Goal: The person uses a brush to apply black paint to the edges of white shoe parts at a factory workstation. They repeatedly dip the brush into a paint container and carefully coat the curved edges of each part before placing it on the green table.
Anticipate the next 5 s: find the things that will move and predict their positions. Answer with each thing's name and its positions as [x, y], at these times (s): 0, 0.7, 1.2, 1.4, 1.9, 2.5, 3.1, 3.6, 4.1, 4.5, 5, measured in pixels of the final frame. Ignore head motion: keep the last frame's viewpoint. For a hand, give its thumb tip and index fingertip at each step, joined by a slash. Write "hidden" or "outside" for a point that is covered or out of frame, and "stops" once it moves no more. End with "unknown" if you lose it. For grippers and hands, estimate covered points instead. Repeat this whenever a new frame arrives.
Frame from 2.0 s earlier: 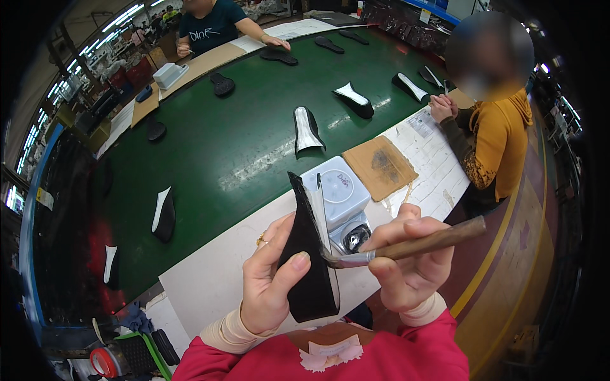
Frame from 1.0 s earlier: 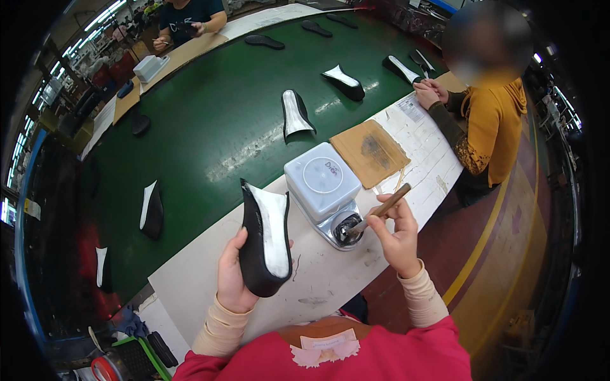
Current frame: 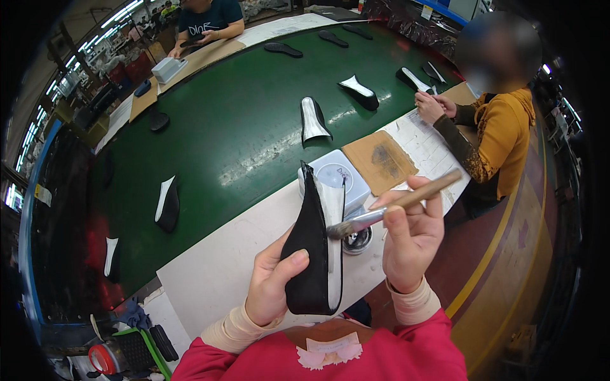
wooden-handled paint brush: [396, 206] [407, 225] [402, 232] [401, 238] [399, 251] [393, 257] [417, 229] [413, 222] stops
black and white wedge heel: [316, 243] [312, 239] [304, 233] [304, 231] [300, 227] [296, 221] [263, 201] [253, 172] [255, 172] [218, 174] [148, 231]
left hand: [304, 255]/[314, 221] [305, 252]/[310, 216] [299, 246]/[302, 210] [298, 245]/[301, 207] [294, 239]/[296, 204] [286, 232]/[283, 197] [246, 199]/[256, 182] [239, 168]/[256, 163] [241, 169]/[257, 164] [200, 178]/[221, 166] [139, 237]/[147, 223]
right hand: [389, 215]/[410, 177] [375, 244]/[414, 196] [367, 255]/[406, 206] [365, 259]/[401, 213] [358, 270]/[393, 228] [362, 280]/[386, 230] [419, 228]/[422, 207] [421, 220]/[417, 208] [420, 220]/[416, 208] [422, 218]/[417, 206] [424, 217]/[418, 205]

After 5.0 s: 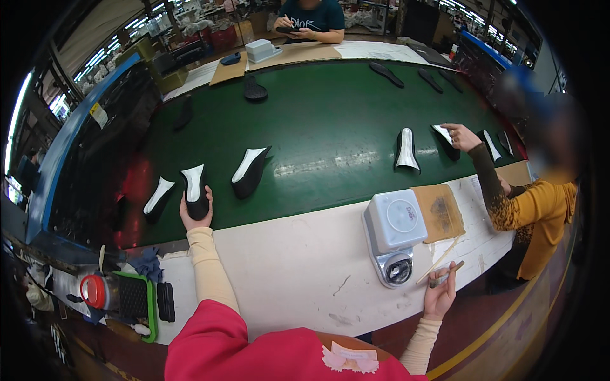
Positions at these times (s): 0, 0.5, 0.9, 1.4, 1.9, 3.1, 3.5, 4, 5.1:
wooden-handled paint brush: [446, 274] [446, 274] [433, 265] [419, 257] [427, 260] [440, 280] [437, 284] [432, 295] [405, 331]
black and white wedge heel: [195, 190] [198, 189] [259, 195] [325, 245] [364, 252] [360, 254] [358, 244] [354, 242] [348, 259]
left hand: [184, 192]/[197, 183] [186, 190]/[201, 183] [241, 194]/[264, 188] [309, 238]/[327, 236] [353, 256]/[366, 236] [355, 266]/[362, 237] [354, 256]/[357, 225] [351, 247]/[357, 219] [339, 247]/[356, 245]
right hand: [454, 274]/[452, 261] [452, 273]/[452, 262] [428, 266]/[440, 254] [410, 263]/[421, 249] [429, 264]/[439, 236] [414, 291]/[451, 257] [405, 294]/[442, 260] [395, 302]/[431, 274] [375, 339]/[385, 319]

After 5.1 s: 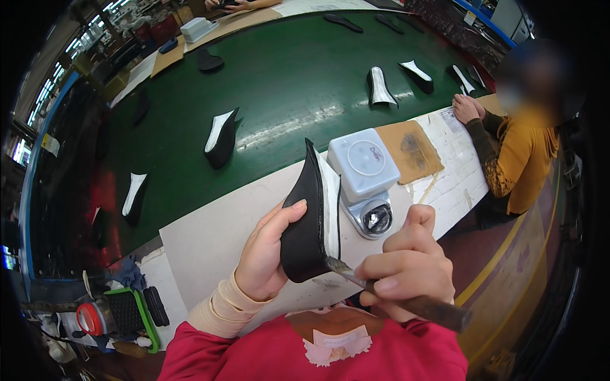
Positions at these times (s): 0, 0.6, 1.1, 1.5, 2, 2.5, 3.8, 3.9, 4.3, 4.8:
wooden-handled paint brush: [393, 293] [397, 196] [402, 185] [418, 198] [433, 219] [430, 242] [430, 202] [422, 204] [402, 205] [397, 200]
black and white wedge heel: [313, 216] [275, 221] [297, 219] [308, 222] [307, 224] [307, 227] [298, 239] [292, 248] [304, 240] [327, 244]
left hand: [298, 205]/[319, 198] [260, 245]/[260, 202] [308, 246]/[282, 195] [318, 250]/[293, 199] [321, 250]/[293, 195] [323, 255]/[294, 188] [256, 198]/[288, 194] [258, 200]/[293, 200] [280, 221]/[300, 213] [312, 250]/[317, 206]
right hand: [360, 307]/[361, 283] [386, 207]/[399, 175] [397, 191]/[412, 158] [403, 210]/[429, 164] [398, 238]/[446, 187] [378, 250]/[438, 216] [417, 213]/[430, 190] [414, 205]/[427, 187] [394, 209]/[405, 193] [405, 203]/[410, 168]

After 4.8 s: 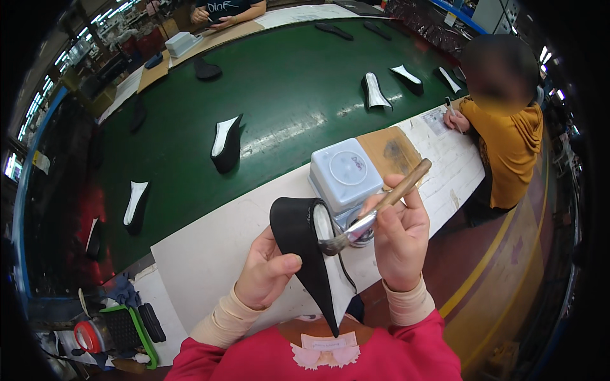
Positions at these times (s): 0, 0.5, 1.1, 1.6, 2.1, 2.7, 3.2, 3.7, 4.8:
wooden-handled paint brush: [377, 209] [410, 226] [413, 228] [412, 232] [410, 238] [410, 250] [411, 263] [392, 209] [403, 236]
black and white wedge heel: [311, 255] [312, 255] [303, 245] [300, 240] [295, 234] [291, 226] [288, 221] [280, 236] [299, 220]
left hand: [296, 262]/[299, 219] [310, 271]/[303, 212] [308, 262]/[289, 201] [303, 255]/[284, 194] [298, 248]/[281, 191] [287, 237]/[272, 186] [280, 230]/[267, 182] [251, 224]/[275, 208] [297, 229]/[296, 196]
right hand: [385, 212]/[389, 176] [396, 238]/[433, 188] [376, 250]/[418, 198] [370, 251]/[410, 202] [368, 257]/[405, 210] [367, 270]/[404, 225] [370, 282]/[406, 241] [386, 213]/[394, 197] [388, 247]/[416, 206]

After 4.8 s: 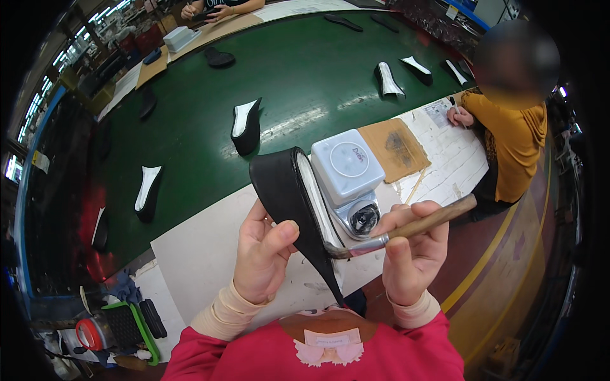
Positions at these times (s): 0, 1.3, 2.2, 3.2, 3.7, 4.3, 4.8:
wooden-handled paint brush: [403, 232] [409, 260] [405, 229] [375, 315] [319, 315] [427, 204] [422, 207]
black and white wedge heel: [295, 214] [287, 201] [298, 214] [290, 212] [271, 203] [217, 143] [219, 142]
left hand: [292, 225]/[292, 189] [278, 206]/[273, 174] [265, 195]/[293, 182] [259, 193]/[297, 180] [233, 186]/[269, 165] [201, 145]/[214, 135] [201, 147]/[211, 145]
right hand: [388, 245]/[417, 201] [371, 277]/[404, 236] [397, 254]/[404, 199] [351, 318]/[347, 316] [315, 311]/[304, 312] [431, 202]/[432, 189] [429, 207]/[428, 195]

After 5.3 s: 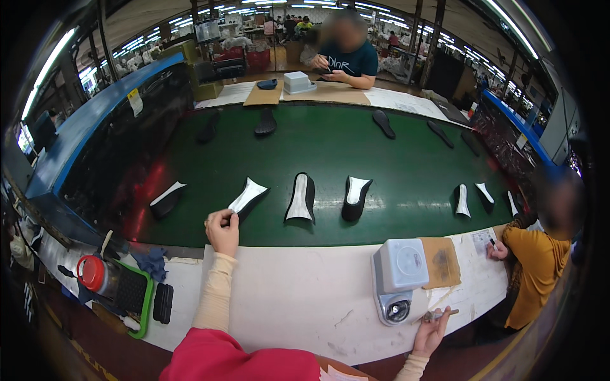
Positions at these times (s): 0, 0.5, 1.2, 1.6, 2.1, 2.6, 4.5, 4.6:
wooden-handled paint brush: [440, 314] [444, 309] [417, 300] [414, 306] [449, 320] [476, 305] [479, 320] [479, 320]
black and white wedge heel: [246, 201] [264, 187] [360, 279] [371, 301] [404, 319] [410, 332] [425, 321] [425, 321]
left hand: [237, 215]/[229, 210] [244, 193]/[250, 193] [331, 267]/[351, 273] [351, 298]/[360, 276] [373, 323]/[386, 277] [373, 341]/[394, 302] [388, 337]/[409, 294] [388, 337]/[409, 294]
right hand: [447, 316]/[449, 305] [446, 310]/[453, 300] [410, 303]/[424, 291] [417, 304]/[422, 291] [421, 318]/[465, 307] [465, 309]/[494, 287] [455, 317]/[500, 308] [453, 316]/[499, 308]

